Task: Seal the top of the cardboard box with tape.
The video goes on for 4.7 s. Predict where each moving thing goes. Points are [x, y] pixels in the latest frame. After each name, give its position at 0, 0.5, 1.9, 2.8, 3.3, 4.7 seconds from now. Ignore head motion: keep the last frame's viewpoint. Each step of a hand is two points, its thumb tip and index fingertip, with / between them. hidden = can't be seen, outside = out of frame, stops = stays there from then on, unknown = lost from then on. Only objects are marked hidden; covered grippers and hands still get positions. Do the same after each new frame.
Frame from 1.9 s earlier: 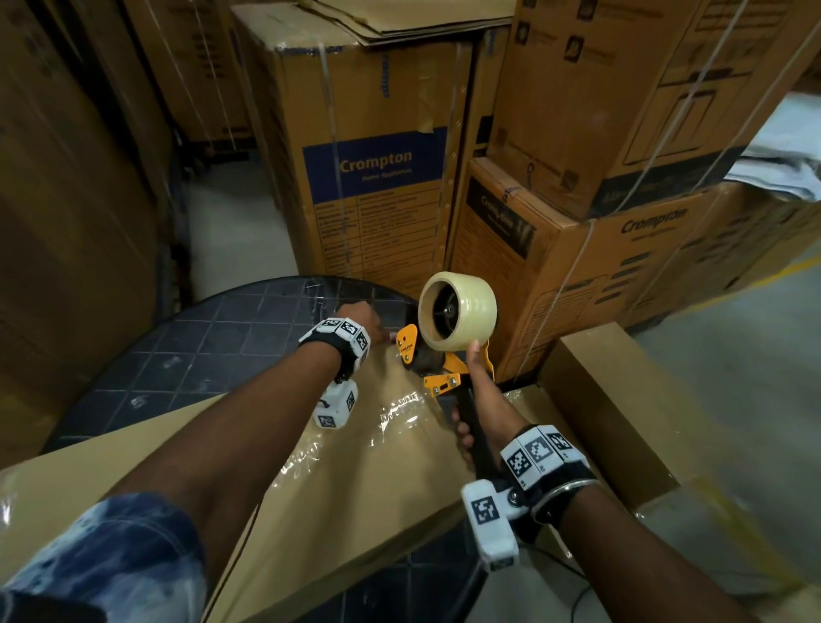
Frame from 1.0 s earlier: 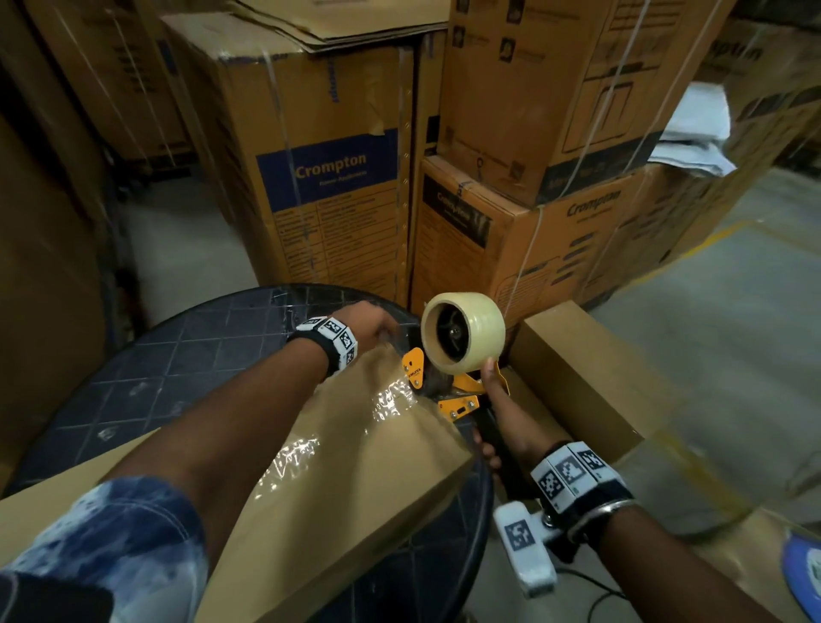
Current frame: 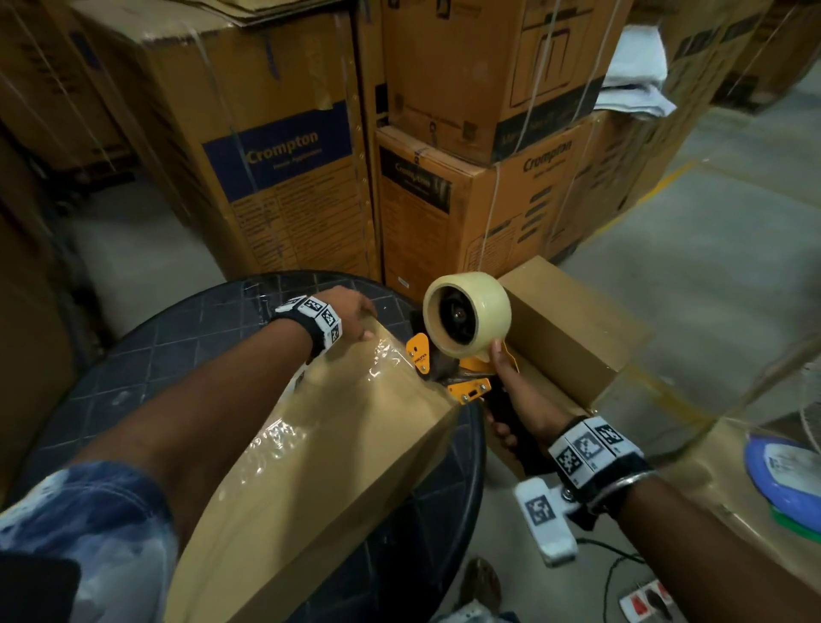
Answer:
plain brown cardboard box: [289, 469] [272, 475] [238, 441] [217, 440] [160, 454] [148, 473]
orange and black tape dispenser with tape roll: [462, 357] [458, 348] [465, 355] [454, 368] [411, 375] [427, 402]
left hand: [371, 336]/[377, 312] [397, 347]/[396, 340] [406, 350]/[407, 342] [396, 364]/[393, 358] [354, 361]/[351, 356] [397, 392]/[360, 347]
right hand: [494, 340]/[483, 404] [484, 332]/[471, 399] [495, 337]/[492, 409] [483, 351]/[479, 419] [440, 355]/[446, 423] [456, 391]/[452, 444]

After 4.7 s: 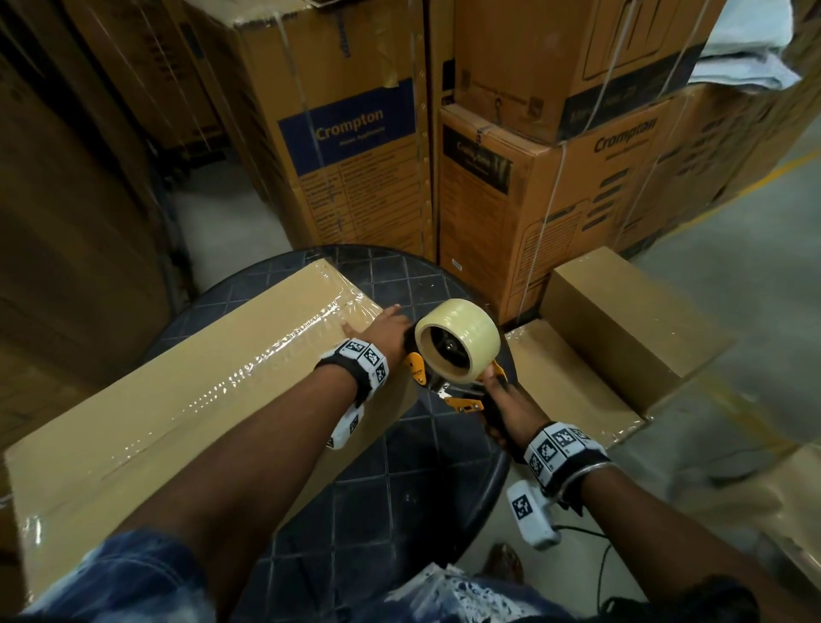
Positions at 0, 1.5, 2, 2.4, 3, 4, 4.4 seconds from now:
plain brown cardboard box: [212, 398] [241, 397] [254, 383] [256, 384] [245, 401] [189, 442] [191, 447]
orange and black tape dispenser with tape roll: [455, 370] [452, 341] [447, 343] [454, 348] [452, 343] [455, 329] [455, 329]
left hand: [430, 360]/[400, 315] [416, 338]/[405, 338] [419, 327]/[396, 286] [415, 331]/[379, 286] [419, 333]/[363, 302] [383, 361]/[334, 319] [371, 354]/[326, 321]
right hand: [483, 361]/[476, 414] [463, 337]/[464, 385] [459, 339]/[454, 385] [469, 341]/[444, 376] [456, 326]/[473, 328] [366, 325]/[365, 311] [374, 325]/[359, 321]

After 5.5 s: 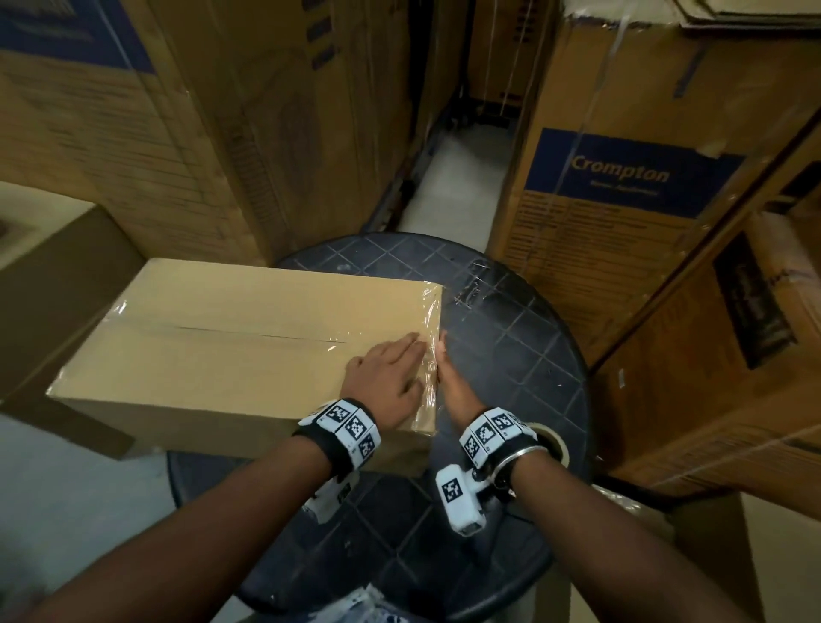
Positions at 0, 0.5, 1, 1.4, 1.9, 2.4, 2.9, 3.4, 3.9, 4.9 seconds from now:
plain brown cardboard box: [257, 349] [271, 349] [274, 349] [274, 350] [269, 354] [250, 352] [247, 344] [253, 344] [249, 345] [268, 352]
left hand: [422, 376]/[423, 336] [427, 374]/[430, 339] [424, 375]/[429, 338] [424, 374]/[427, 339] [371, 372]/[371, 341] [374, 367]/[373, 343] [321, 369]/[327, 334] [292, 368]/[298, 324] [295, 367]/[294, 325] [205, 359]/[204, 318]
right hand: [435, 341]/[418, 336] [456, 311]/[453, 300] [433, 293]/[443, 281] [432, 307]/[437, 274] [436, 308]/[429, 279] [392, 378]/[414, 336] [374, 371]/[417, 338] [354, 364]/[405, 338] [358, 362]/[406, 331] [342, 345]/[391, 328]

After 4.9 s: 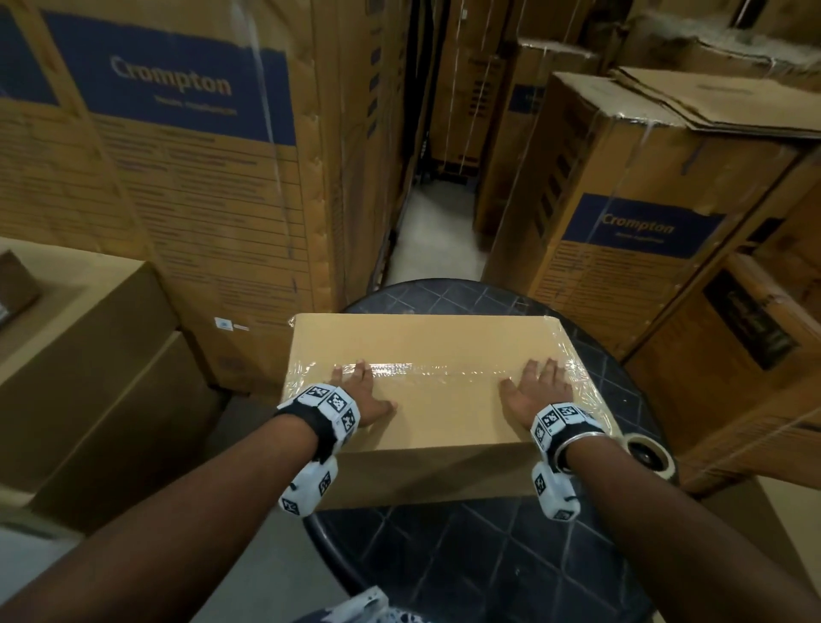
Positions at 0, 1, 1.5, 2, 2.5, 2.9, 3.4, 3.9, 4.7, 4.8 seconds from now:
plain brown cardboard box: [436, 392] [426, 395] [429, 392] [425, 391] [412, 397] [413, 393] [421, 390] [418, 389] stops
left hand: [392, 404]/[366, 366] [344, 398]/[337, 364] [321, 403]/[326, 362] [281, 385]/[292, 377] [278, 410]/[298, 376] [282, 407]/[285, 371] [296, 384]/[299, 372] [302, 385]/[300, 374] [292, 357]/[292, 350] [297, 348]/[296, 336]
right hand: [505, 379]/[536, 361] [447, 388]/[479, 366] [382, 393]/[419, 367] [351, 397]/[388, 367] [259, 452]/[316, 380] [265, 462]/[316, 382] [279, 420]/[332, 370] [272, 446]/[325, 372] [278, 471]/[323, 369] [280, 469]/[324, 369]

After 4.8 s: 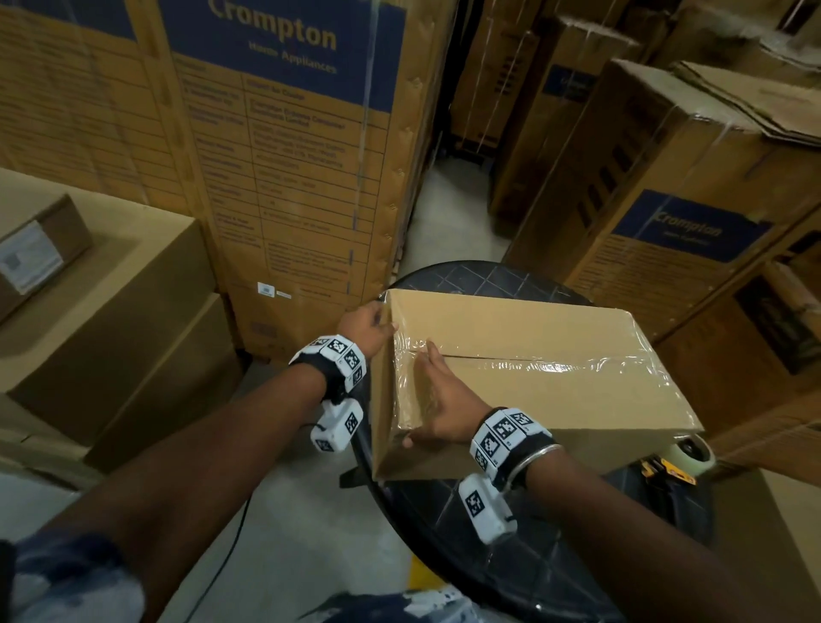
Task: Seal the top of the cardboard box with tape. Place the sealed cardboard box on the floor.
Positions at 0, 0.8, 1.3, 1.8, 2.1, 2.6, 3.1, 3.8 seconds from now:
left hand: [395, 324]/[388, 311] [401, 311]/[393, 315] [403, 307]/[393, 296] [402, 308]/[393, 298] [402, 309]/[392, 299] [403, 308]/[392, 298] [403, 308]/[393, 296] [401, 309]/[392, 290]
right hand: [398, 442]/[425, 347] [395, 436]/[423, 346] [414, 398]/[430, 355] [432, 373]/[448, 370] [419, 379]/[424, 363] [528, 382]/[540, 365] [407, 394]/[435, 352] [384, 434]/[418, 356]

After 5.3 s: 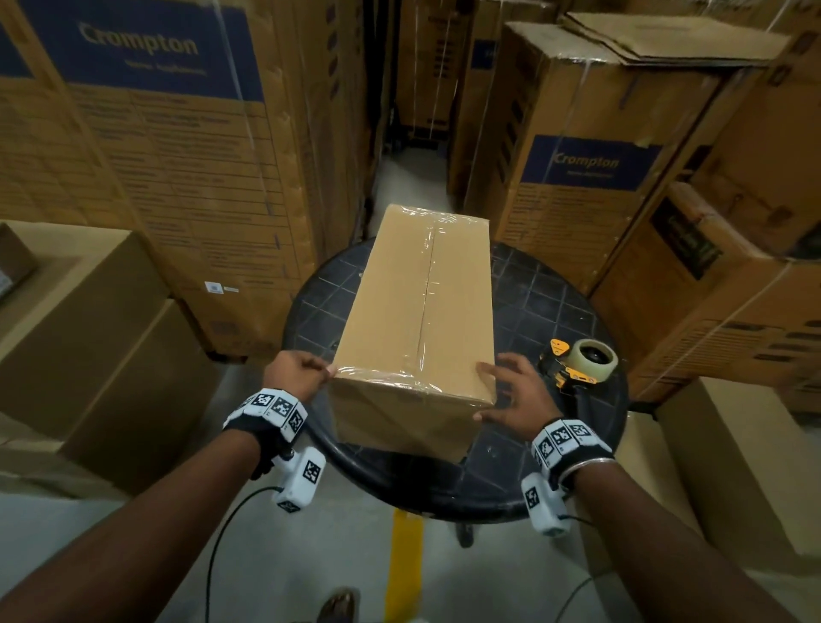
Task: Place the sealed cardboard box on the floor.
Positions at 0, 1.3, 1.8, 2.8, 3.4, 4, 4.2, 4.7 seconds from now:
plain brown cardboard box: [421, 321] [417, 312] [472, 267] outside outside outside outside outside
left hand: [335, 368]/[330, 373] [373, 355]/[362, 334] [425, 300]/[417, 282] outside outside outside outside outside
right hand: [475, 420]/[482, 366] [461, 356]/[477, 363] [532, 315]/[551, 330] outside outside outside outside outside

